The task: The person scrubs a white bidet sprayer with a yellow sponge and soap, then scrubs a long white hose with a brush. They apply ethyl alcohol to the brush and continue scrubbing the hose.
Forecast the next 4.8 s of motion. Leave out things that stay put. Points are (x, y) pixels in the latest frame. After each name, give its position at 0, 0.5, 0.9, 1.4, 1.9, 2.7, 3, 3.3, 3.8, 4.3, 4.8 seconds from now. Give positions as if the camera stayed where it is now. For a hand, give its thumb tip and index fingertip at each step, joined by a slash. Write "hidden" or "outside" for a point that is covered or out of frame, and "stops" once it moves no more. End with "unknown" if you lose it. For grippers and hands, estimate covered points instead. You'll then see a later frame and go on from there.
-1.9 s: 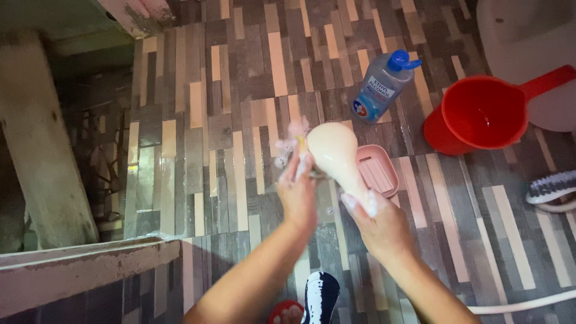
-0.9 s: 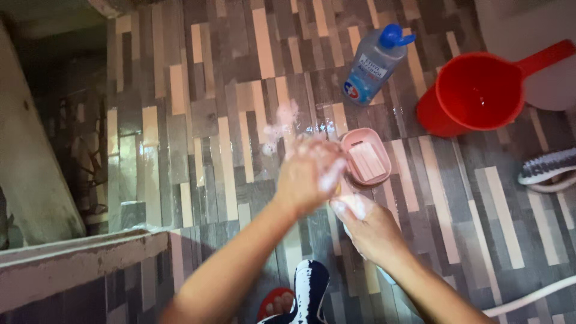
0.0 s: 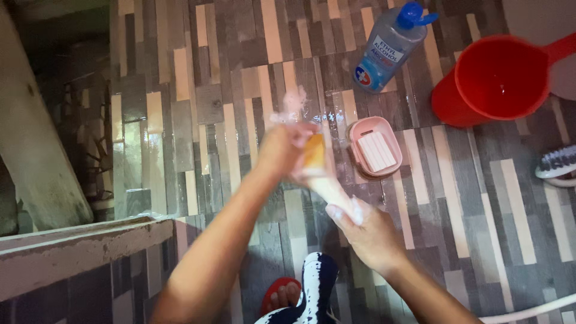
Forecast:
white bidet sprayer: (328, 187) (334, 181) (334, 183) (345, 177) (332, 180) (333, 186) (321, 196) (324, 195) (331, 171) (331, 182) (341, 185)
long white hose: (536, 310) (530, 309) (547, 305) hidden hidden (532, 297) (521, 295) (513, 294) (515, 288) (523, 295) (537, 295)
yellow sponge: (314, 155) (338, 141) (327, 144) (313, 148) (299, 140) (299, 145) (298, 147) (298, 149) (297, 146) (305, 139) hidden
left hand: (306, 150)/(314, 131) (348, 164)/(352, 142) (341, 189)/(354, 173) (321, 154)/(321, 135) (304, 130)/(314, 132) (341, 195)/(347, 186) (325, 147)/(327, 155) (300, 138)/(309, 142) (289, 138)/(315, 135) (300, 130)/(308, 124) (329, 157)/(331, 136)
right hand: (331, 209)/(342, 210) (341, 212)/(344, 200) (340, 215)/(344, 204) (347, 200)/(348, 214) (334, 213)/(340, 214) (343, 220)/(357, 199) (337, 230)/(355, 209) (336, 228)/(354, 206) (343, 210)/(352, 189) (337, 221)/(347, 199) (342, 220)/(350, 205)

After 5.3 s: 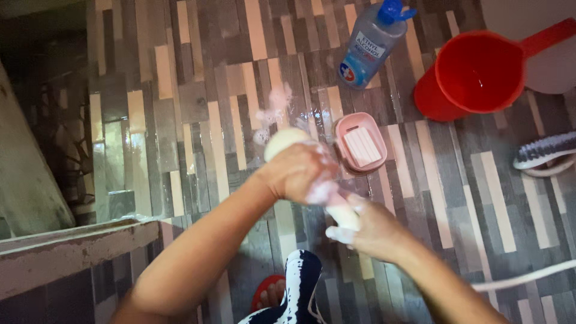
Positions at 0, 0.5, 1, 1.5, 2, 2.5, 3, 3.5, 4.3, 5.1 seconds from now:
white bidet sprayer: (320, 178) (324, 181) (328, 186) (322, 181) (327, 173) (325, 177) (328, 173) (313, 183) (315, 188) (300, 181)
long white hose: (522, 278) (511, 269) (512, 266) (513, 267) (516, 276) (514, 279) (514, 282) (505, 282) (516, 269) (512, 259)
yellow sponge: hidden hidden hidden hidden (300, 126) (292, 128) (284, 129) (277, 130) (305, 182) (364, 204)
left hand: (329, 191)/(329, 176) (333, 198)/(340, 173) (325, 172)/(324, 157) (314, 166)/(313, 154) (301, 126)/(292, 103) (309, 121)/(318, 114) (288, 109)/(301, 111) (262, 122)/(271, 115) (309, 177)/(312, 168) (345, 232)/(368, 173)
right hand: (326, 233)/(334, 219) (340, 233)/(344, 217) (348, 232)/(354, 213) (337, 231)/(351, 221) (327, 208)/(343, 203) (326, 211)/(340, 204) (323, 206)/(342, 200) (315, 216)/(331, 208) (339, 242)/(351, 228) (347, 222)/(347, 204)

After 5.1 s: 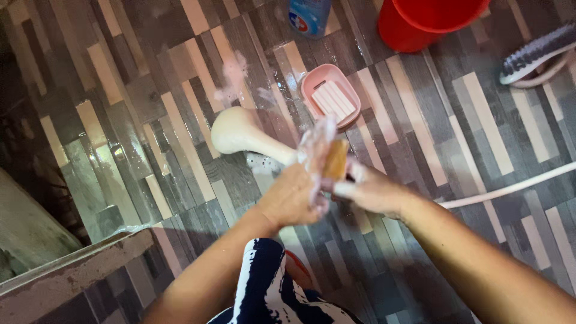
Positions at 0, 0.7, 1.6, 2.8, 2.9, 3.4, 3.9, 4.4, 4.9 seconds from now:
white bidet sprayer: (270, 148) (242, 147) (245, 145) (231, 132) (223, 130) (236, 132) (226, 133) (239, 146) (231, 142)
long white hose: (508, 189) (490, 181) (469, 179) (487, 171) (489, 170) (508, 178) (523, 175) (506, 171) (502, 171)
yellow sponge: (335, 160) (410, 165) (332, 178) (331, 167) (374, 171) (386, 173) (434, 173) (333, 151) (425, 167)
left hand: (321, 194)/(331, 124) (300, 179)/(292, 159) (308, 159)/(319, 146) (299, 151)/(304, 142) (289, 143)/(296, 135) (299, 139)/(302, 135) (297, 140)/(294, 137) (309, 147)/(315, 139) (297, 142)/(301, 137)
right hand: (325, 182)/(327, 161) (410, 175)/(413, 154) (324, 177)/(330, 178) (326, 179)/(338, 172) (366, 188)/(379, 172) (376, 188)/(386, 171) (421, 183)/(433, 169) (339, 161)/(347, 160) (424, 199)/(418, 158)

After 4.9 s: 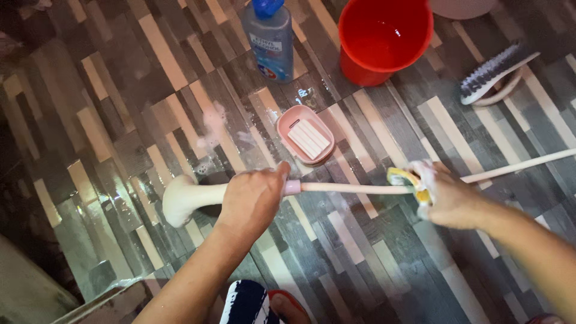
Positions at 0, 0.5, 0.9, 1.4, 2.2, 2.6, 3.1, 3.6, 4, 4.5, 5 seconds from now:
white bidet sprayer: (214, 193) (215, 192) (202, 191) (215, 190) (203, 185) (203, 187) (201, 181) (210, 183) (232, 182) (224, 183) (238, 184)
long white hose: (477, 177) (472, 177) (464, 172) (457, 175) (475, 176) (431, 214) (416, 211) (483, 202) (463, 202) (484, 199) (467, 197)
yellow sponge: (411, 184) (319, 194) (357, 198) (311, 195) (353, 199) (459, 220) (436, 217) (421, 214) (531, 193) (415, 202) (542, 184)
left hand: (276, 182)/(279, 178) (278, 184)/(282, 178) (267, 182)/(265, 177) (280, 182)/(287, 169) (267, 180)/(269, 173) (261, 191)/(264, 183) (260, 191)/(264, 181) (386, 220)/(378, 210) (399, 208)/(393, 204) (389, 207)/(383, 205) (413, 208)/(392, 202)
right hand: (417, 216)/(403, 176) (315, 195)/(312, 193) (354, 201)/(364, 208) (313, 197)/(323, 199) (353, 201)/(362, 208) (468, 221)/(466, 217) (437, 218)/(443, 215) (423, 221)/(425, 219) (531, 202)/(525, 195) (425, 214)/(428, 206) (559, 188)/(545, 179)

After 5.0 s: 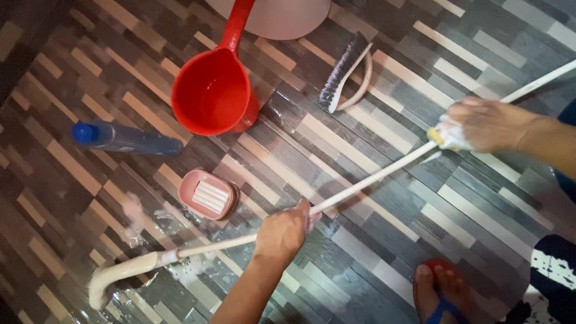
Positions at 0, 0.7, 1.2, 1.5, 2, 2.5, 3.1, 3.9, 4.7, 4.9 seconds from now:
white bidet sprayer: (126, 269) (124, 271) hidden hidden hidden hidden hidden hidden hidden (98, 321)
long white hose: (369, 181) (364, 184) (373, 180) (389, 171) (401, 138) (455, 109) (462, 108) (463, 108) (398, 157) (398, 157)
yellow sponge: (439, 138) (428, 148) (403, 165) (436, 149) (504, 142) (469, 125) (481, 120) (474, 123) (423, 154) (365, 164)
left hand: (316, 215)/(300, 216) (310, 219)/(297, 220) (378, 196)/(360, 196) (384, 193)/(377, 192) (384, 178)/(369, 182) (455, 130)/(452, 123) (458, 134)/(458, 136) (457, 135)/(458, 135) (396, 132)/(390, 126) (315, 161)/(313, 156)
right hand: (451, 137)/(440, 131) (442, 148)/(427, 150) (412, 160)/(410, 160) (445, 149)/(441, 154) (531, 134)/(502, 134) (474, 119)/(467, 117) (496, 109)/(489, 109) (484, 114)/(476, 114) (433, 145)/(417, 148) (366, 154)/(356, 163)

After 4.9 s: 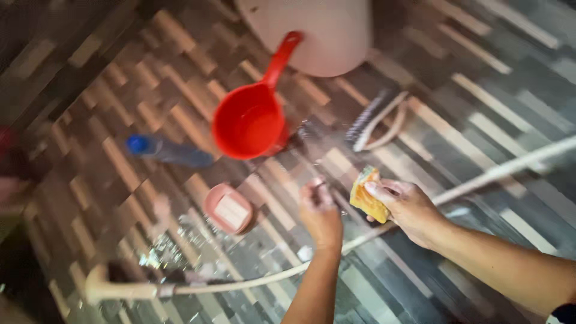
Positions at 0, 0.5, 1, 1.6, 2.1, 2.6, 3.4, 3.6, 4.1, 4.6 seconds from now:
yellow sponge: (368, 195) (310, 213) (333, 213) (430, 237) (501, 191) (491, 193) (487, 194) (487, 195) stops
ethyl alcohol bottle with blue cap: (169, 151) (169, 151) (156, 157) (333, 189) (431, 178) (443, 173) (452, 168) (452, 168) (452, 170) (458, 169)
left hand: (321, 185)/(321, 180) (204, 160)/(162, 182) (175, 150)/(157, 159) (355, 200)/(331, 176) (420, 198)/(442, 157) (436, 189)/(451, 159) (451, 168)/(459, 157) (453, 167)/(460, 158) stops
right hand: (370, 187)/(360, 192) (307, 204)/(305, 209) (331, 202)/(326, 205) (437, 229)/(420, 228) (512, 191)/(493, 174) (504, 191)/(484, 176) (501, 193)/(480, 179) (500, 193)/(484, 183) (500, 194)/(486, 186) (500, 197)/(481, 186)

